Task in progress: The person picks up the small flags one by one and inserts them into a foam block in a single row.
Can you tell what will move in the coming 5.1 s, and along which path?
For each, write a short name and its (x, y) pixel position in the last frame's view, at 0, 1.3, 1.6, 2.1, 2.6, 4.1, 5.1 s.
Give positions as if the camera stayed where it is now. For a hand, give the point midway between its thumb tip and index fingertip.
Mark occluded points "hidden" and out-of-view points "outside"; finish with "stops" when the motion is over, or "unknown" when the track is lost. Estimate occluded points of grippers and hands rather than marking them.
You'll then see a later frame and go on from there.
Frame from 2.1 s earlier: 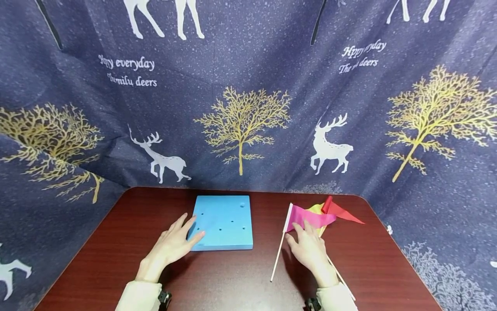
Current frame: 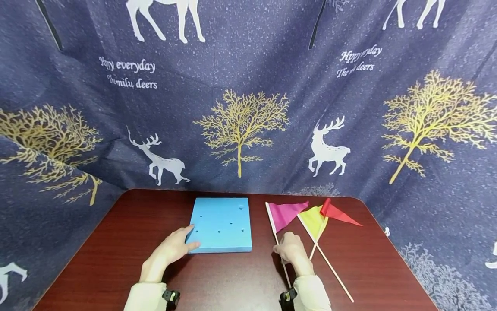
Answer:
pink pennant flag on a stick: (275, 231) (264, 192) (250, 191) (232, 189) (213, 185) (196, 185) (198, 184)
right hand: (277, 252) (254, 221) (241, 220) (223, 215) (208, 210) (193, 210) (192, 210)

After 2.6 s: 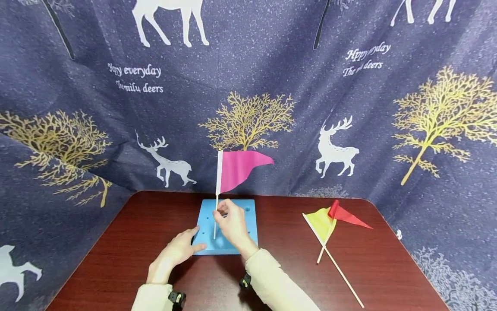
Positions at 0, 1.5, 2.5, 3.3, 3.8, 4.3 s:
pink pennant flag on a stick: (219, 187) (202, 186) stops
right hand: (214, 211) (199, 212) (198, 212) (235, 221) (279, 223) (317, 225)

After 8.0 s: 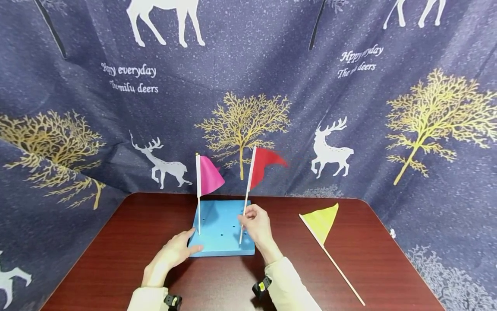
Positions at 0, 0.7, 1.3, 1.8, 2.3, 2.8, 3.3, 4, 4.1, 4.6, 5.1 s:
red pennant flag on a stick: (251, 185) (233, 181) (225, 184) stops
right hand: (239, 217) (220, 211) (216, 215) (216, 218) (215, 220) (216, 215) (231, 213) (274, 225) (284, 226) (319, 242) (335, 256)

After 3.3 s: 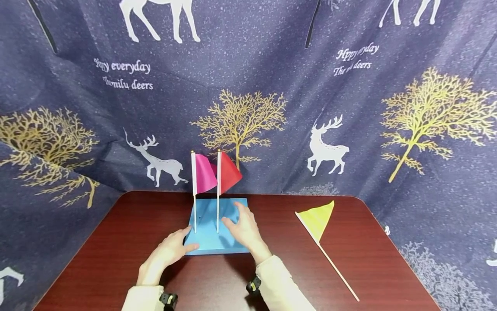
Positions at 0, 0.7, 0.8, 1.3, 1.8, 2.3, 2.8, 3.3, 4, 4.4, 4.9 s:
yellow pennant flag on a stick: (318, 241) (318, 241) (318, 241) (318, 241) (318, 241) (318, 241) (324, 236) (331, 230) (321, 214) (306, 209) (284, 205)
right hand: (227, 211) (270, 223) (280, 224) (315, 239) (330, 254) (329, 262) (329, 256) (331, 246) (315, 231) (300, 227) (277, 225)

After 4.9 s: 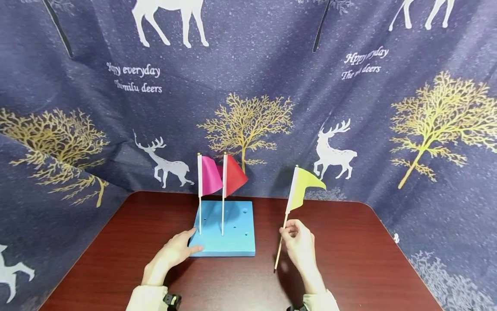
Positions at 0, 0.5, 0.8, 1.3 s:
yellow pennant flag on a stick: (289, 209) (275, 196) (268, 190) (258, 184)
right hand: (282, 229) (267, 217) (261, 210) (251, 202)

